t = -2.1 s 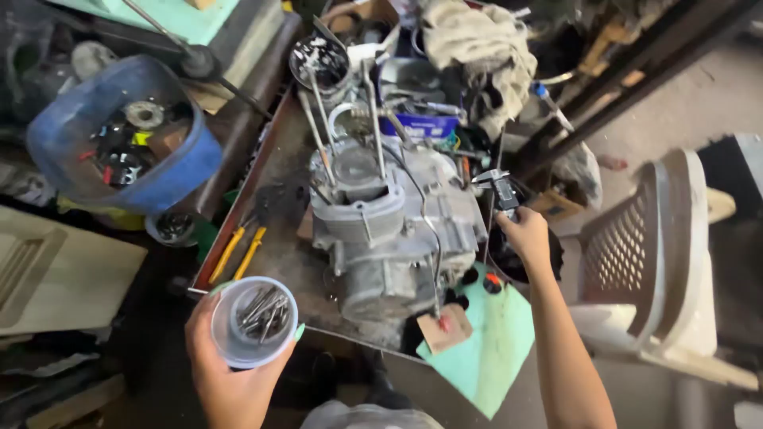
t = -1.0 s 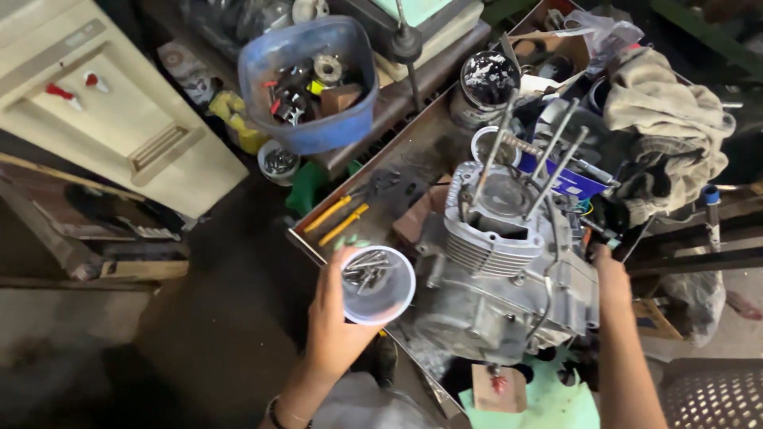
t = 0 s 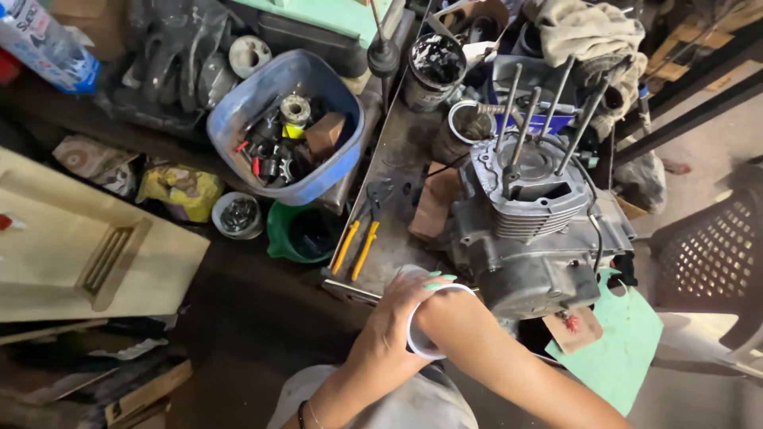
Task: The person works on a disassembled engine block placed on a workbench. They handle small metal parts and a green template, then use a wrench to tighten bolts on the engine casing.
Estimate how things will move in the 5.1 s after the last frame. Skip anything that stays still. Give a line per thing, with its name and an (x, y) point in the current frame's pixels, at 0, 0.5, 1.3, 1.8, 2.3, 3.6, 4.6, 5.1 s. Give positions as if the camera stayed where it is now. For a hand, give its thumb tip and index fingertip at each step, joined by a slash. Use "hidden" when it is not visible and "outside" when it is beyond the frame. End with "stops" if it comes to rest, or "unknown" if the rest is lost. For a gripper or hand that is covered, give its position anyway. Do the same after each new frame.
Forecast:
clear plastic cup of bolts: (436, 319) (408, 268) (401, 258) (391, 250) stops
small metal bolt: hidden hidden (497, 300) (424, 324) (427, 347) (578, 354) (621, 337) (598, 353)
left hand: (454, 336)/(432, 290) (424, 296)/(401, 223) (406, 276)/(404, 226) (420, 361)/(417, 353) (424, 378)/(426, 381) (580, 357)/(586, 356) (631, 340)/(628, 325) (599, 358)/(596, 359)
right hand: (436, 309)/(424, 297) (429, 289)/(425, 279) (494, 308)/(498, 296) (438, 339)/(425, 323) (458, 372)/(428, 353) (688, 395)/(663, 382) (704, 399)/(678, 367) (661, 313)/(667, 295)

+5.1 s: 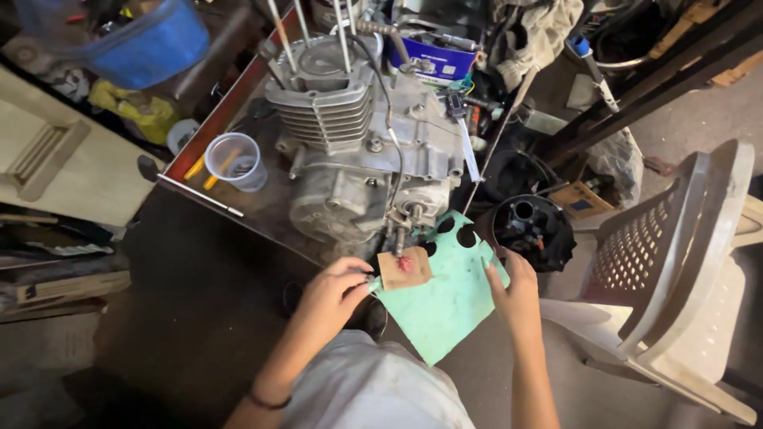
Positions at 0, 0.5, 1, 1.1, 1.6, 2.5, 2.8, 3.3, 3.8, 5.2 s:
green gasket sheet with holes: (441, 290) (446, 301) (506, 318) (510, 310) (304, 240) outside outside outside outside hidden
cardboard piece with red grease: (404, 267) (409, 275) (470, 290) (475, 289) (184, 224) outside outside (44, 8) outside hidden
T-handle socket wrench with black grip: (188, 191) (188, 191) (188, 191) (188, 191) (188, 191) (188, 191) (188, 191) (188, 191) hidden (458, 327)
small metal bolt: (370, 278) (388, 272) (431, 280) (428, 279) (248, 174) outside (6, 18) (30, 12) outside (352, 288)
left hand: (367, 282)/(367, 284) (392, 277)/(387, 276) (431, 288)/(435, 289) (431, 290)/(434, 291) (123, 260)/(137, 237) (2, 23)/(9, 15) (17, 26)/(31, 28) (38, 17)/(49, 27) outside (351, 290)/(355, 284)
right hand: (484, 264)/(502, 250) (482, 266)/(485, 267) (580, 302)/(575, 292) (598, 296)/(590, 285) (528, 241)/(511, 220) (486, 201)/(482, 189) (384, 246)/(380, 223) (180, 240)/(182, 232) (143, 177)/(133, 159) (493, 383)/(497, 349)

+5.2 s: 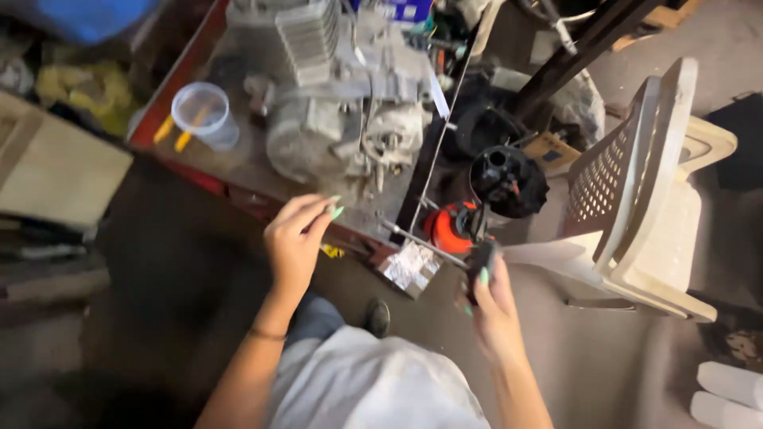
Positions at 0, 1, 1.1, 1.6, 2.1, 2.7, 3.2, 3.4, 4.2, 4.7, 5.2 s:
T-handle socket wrench with black grip: (439, 250) (369, 217) (367, 214) (366, 202) (359, 223) (362, 230) (370, 223) (367, 211) (368, 210) (368, 213) (357, 202)
small metal bolt: (330, 209) (341, 207) (337, 204) hidden hidden hidden hidden hidden hidden hidden (223, 159)
left hand: (330, 211)/(333, 204) (344, 212)/(342, 203) (339, 208)/(337, 200) (342, 208)/(355, 203) (360, 195)/(369, 198) (364, 197)/(360, 209) (369, 191)/(365, 207) (344, 173)/(339, 178) (217, 162)/(239, 151) (213, 170)/(224, 167) (356, 258)/(344, 213)
right hand: (473, 281)/(475, 256) (362, 254)/(365, 238) (359, 256)/(362, 237) (360, 254)/(354, 231) (360, 263)/(346, 245) (366, 268)/(358, 255) (363, 265)/(358, 244) (374, 261)/(359, 238) (386, 257)/(367, 239) (382, 259)/(359, 234) (357, 257)/(353, 231)

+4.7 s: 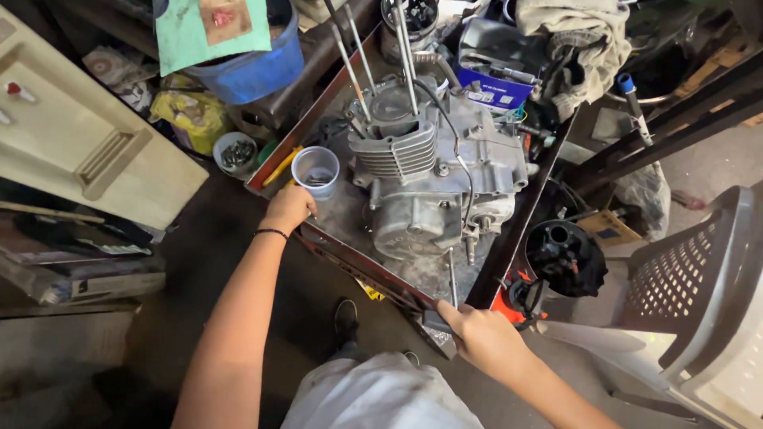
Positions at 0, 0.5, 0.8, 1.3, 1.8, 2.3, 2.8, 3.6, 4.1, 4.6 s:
T-handle socket wrench with black grip: (453, 286) (452, 281) (453, 285) (457, 288) (447, 305) (451, 294) (453, 302) (447, 288) (455, 299) (455, 291)
left hand: (307, 215)/(317, 213) (455, 343)/(452, 299) (475, 347)/(444, 292) (437, 310)/(430, 314) (418, 313)/(415, 300) (434, 301)/(425, 303) (449, 261)/(445, 269) (449, 261)/(457, 265) (453, 254)/(453, 260) (454, 256)/(466, 260)
right hand: (465, 338)/(445, 308) (443, 333)/(443, 307) (456, 332)/(463, 332) (455, 320)/(461, 328) (460, 360)/(476, 301) (444, 330)/(443, 325) (437, 321)/(439, 322) (455, 326)/(463, 311) (462, 335)/(451, 333) (462, 344)/(455, 316)

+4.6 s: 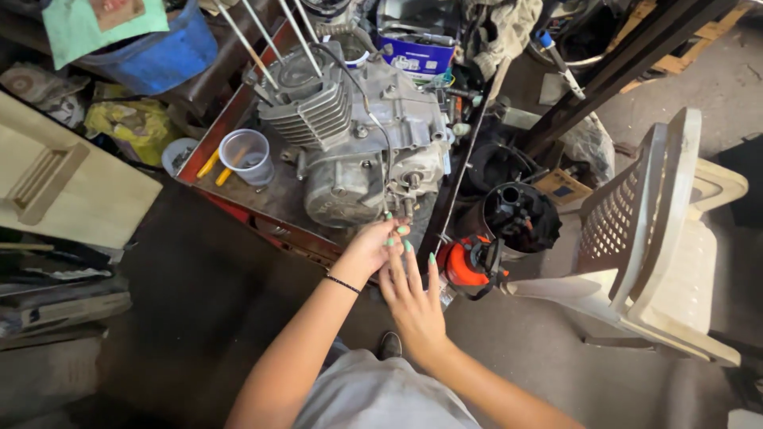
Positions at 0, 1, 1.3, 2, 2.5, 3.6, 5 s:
T-handle socket wrench with black grip: (395, 248) (395, 260) (399, 262) (399, 257) (396, 255) (400, 258) (348, 290)
left hand: (396, 219)/(408, 221) (398, 219)/(407, 218) (397, 216)/(408, 214) (396, 213)/(405, 212) (394, 212)/(402, 210) (393, 206)/(404, 207) (350, 248)/(352, 265)
right hand: (398, 291)/(387, 265) (420, 289)/(401, 301) (403, 297)/(391, 262) (387, 309)/(383, 275) (413, 270)/(409, 317) (401, 318)/(378, 284) (384, 203)/(387, 217)

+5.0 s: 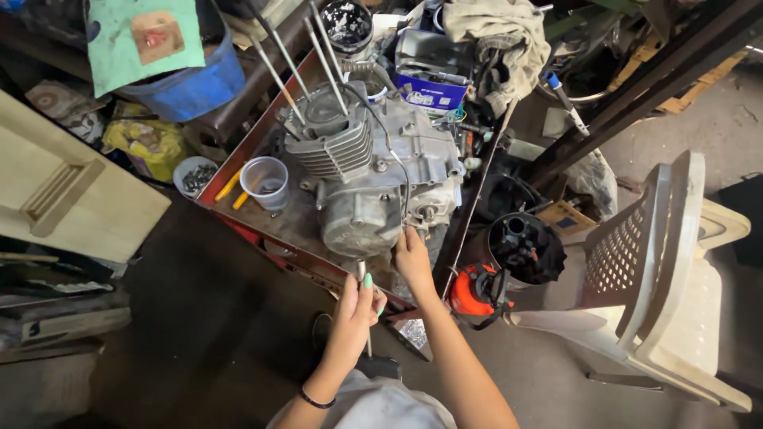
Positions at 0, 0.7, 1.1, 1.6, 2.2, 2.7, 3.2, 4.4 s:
T-handle socket wrench with black grip: (366, 322) (422, 309) (415, 296) (410, 295) (409, 292) stops
left hand: (370, 280)/(371, 296) (417, 259)/(422, 269) (404, 245)/(413, 254) (406, 245)/(415, 252) (405, 247)/(418, 248) (408, 251)/(411, 256) stops
right hand: (400, 234)/(402, 248) (451, 330)/(416, 330) (419, 326)/(409, 325) (415, 328)/(407, 319) (413, 323)/(405, 317) (401, 341)/(423, 302) (431, 322)/(400, 332) (414, 329)/(440, 297)

